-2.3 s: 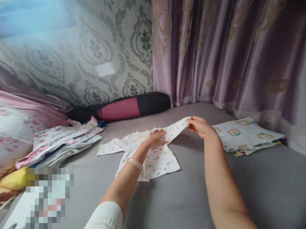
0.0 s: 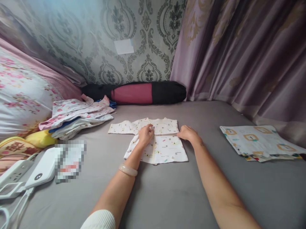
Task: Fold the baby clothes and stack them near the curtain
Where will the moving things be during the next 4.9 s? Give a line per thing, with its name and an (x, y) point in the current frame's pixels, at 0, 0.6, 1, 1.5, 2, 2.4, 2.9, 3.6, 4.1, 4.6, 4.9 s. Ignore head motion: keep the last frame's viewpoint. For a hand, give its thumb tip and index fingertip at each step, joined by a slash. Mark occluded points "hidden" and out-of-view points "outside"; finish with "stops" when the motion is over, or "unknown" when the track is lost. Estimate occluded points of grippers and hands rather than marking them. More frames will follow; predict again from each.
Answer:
left hand: (152, 131)/(153, 126) (151, 130)/(152, 126) (153, 129)/(151, 127) (152, 125)/(152, 121) (154, 126)/(156, 124) (156, 129)/(158, 118) (152, 126)/(153, 123) (155, 134)/(155, 126) (156, 131)/(154, 126) (156, 133)/(153, 127) (151, 146)/(148, 137)
right hand: (179, 136)/(180, 136) (180, 136)/(180, 135) (180, 136)/(180, 135) (180, 136)/(180, 135) (179, 137)/(180, 135) (179, 137)/(180, 135) (178, 126)/(176, 127) (154, 127)/(158, 123) (163, 127)/(169, 122) (169, 127)/(174, 122) (163, 125)/(170, 120)

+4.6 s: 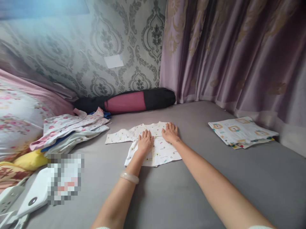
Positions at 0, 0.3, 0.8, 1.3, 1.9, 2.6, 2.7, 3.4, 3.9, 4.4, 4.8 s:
left hand: (152, 137)/(150, 131) (149, 149)/(145, 141) (148, 153)/(144, 145) (148, 153)/(144, 145) (149, 153)/(146, 145) (149, 152)/(146, 144) (150, 153)/(147, 144) (144, 148)/(145, 146) (140, 148)/(142, 148) (133, 146)/(137, 144) (114, 145)/(117, 142)
right hand: (164, 129)/(168, 124) (158, 128)/(165, 123) (158, 130)/(162, 124) (164, 148)/(168, 139) (159, 128)/(164, 123) (154, 127)/(159, 122) (151, 127)/(158, 123) (144, 129)/(147, 123) (140, 132)/(142, 126) (135, 132)/(137, 126) (134, 133)/(135, 127)

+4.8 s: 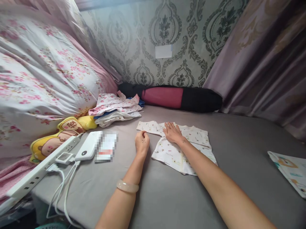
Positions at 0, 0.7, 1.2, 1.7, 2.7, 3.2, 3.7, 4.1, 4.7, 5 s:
left hand: (145, 134)/(147, 132) (135, 131)/(136, 128) (133, 132)/(133, 129) (137, 131)/(138, 129) (159, 137)/(160, 134) (163, 142)/(165, 136) (167, 137)/(164, 139) (161, 137)/(161, 137) (177, 132)/(179, 130) (177, 133)/(176, 129)
right hand: (164, 129)/(165, 124) (146, 125)/(144, 126) (139, 128)/(139, 127) (149, 118)/(147, 118) (189, 130)/(191, 127) (192, 138)/(187, 134) (191, 138)/(187, 135) (193, 138)/(189, 135) (182, 136)/(179, 130) (180, 137)/(180, 130)

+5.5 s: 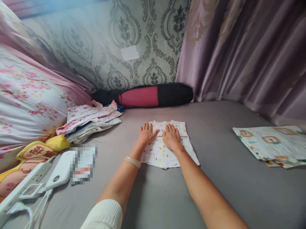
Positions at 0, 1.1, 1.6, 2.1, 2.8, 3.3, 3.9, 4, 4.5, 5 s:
left hand: (158, 130)/(151, 124) (160, 134)/(158, 128) (160, 137)/(158, 129) (160, 152)/(158, 141) (164, 172)/(162, 162) (162, 167)/(162, 163) (162, 164)/(162, 165) (162, 162)/(161, 162) (164, 170)/(162, 165) (138, 147)/(137, 145)
right hand: (164, 131)/(167, 125) (163, 132)/(163, 126) (164, 134)/(164, 128) (164, 154)/(161, 143) (164, 165)/(161, 150) (165, 167)/(161, 151) (167, 169)/(168, 165) (166, 167)/(168, 164) (167, 165)/(167, 163) (193, 148)/(193, 148)

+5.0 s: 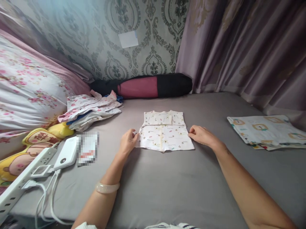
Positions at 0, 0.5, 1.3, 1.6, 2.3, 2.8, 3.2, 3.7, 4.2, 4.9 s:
white patterned baby shirt: (164, 130) (164, 131) (163, 122) (165, 120) stops
left hand: (138, 134)/(137, 132) (142, 135)/(144, 136) (146, 123)/(145, 125) (146, 116)/(146, 119) (145, 117)/(144, 115) (144, 115)/(142, 114) (158, 116)/(159, 113) (162, 119)/(162, 115) (158, 118)/(157, 114) (149, 117)/(145, 114)
right hand: (190, 134)/(190, 134) (193, 142)/(185, 140) (183, 120)/(182, 120) (185, 114)/(184, 116) (183, 115)/(184, 115) (184, 113)/(185, 115) (172, 113)/(169, 111) (164, 120)/(162, 114) (167, 119)/(167, 113) (177, 117)/(180, 112)

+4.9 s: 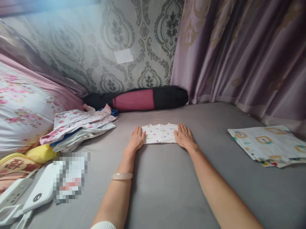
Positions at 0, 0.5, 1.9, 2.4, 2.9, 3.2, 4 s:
left hand: (145, 132)/(142, 128) (148, 131)/(145, 126) (157, 134)/(155, 129) (159, 135)/(159, 130) (140, 129)/(142, 126) (140, 131)/(142, 130) (135, 130)/(137, 129)
right hand: (175, 131)/(178, 125) (173, 129)/(174, 123) (165, 132)/(166, 127) (162, 134)/(161, 128) (158, 131)/(159, 126) (155, 132)/(157, 127) (144, 135)/(148, 127)

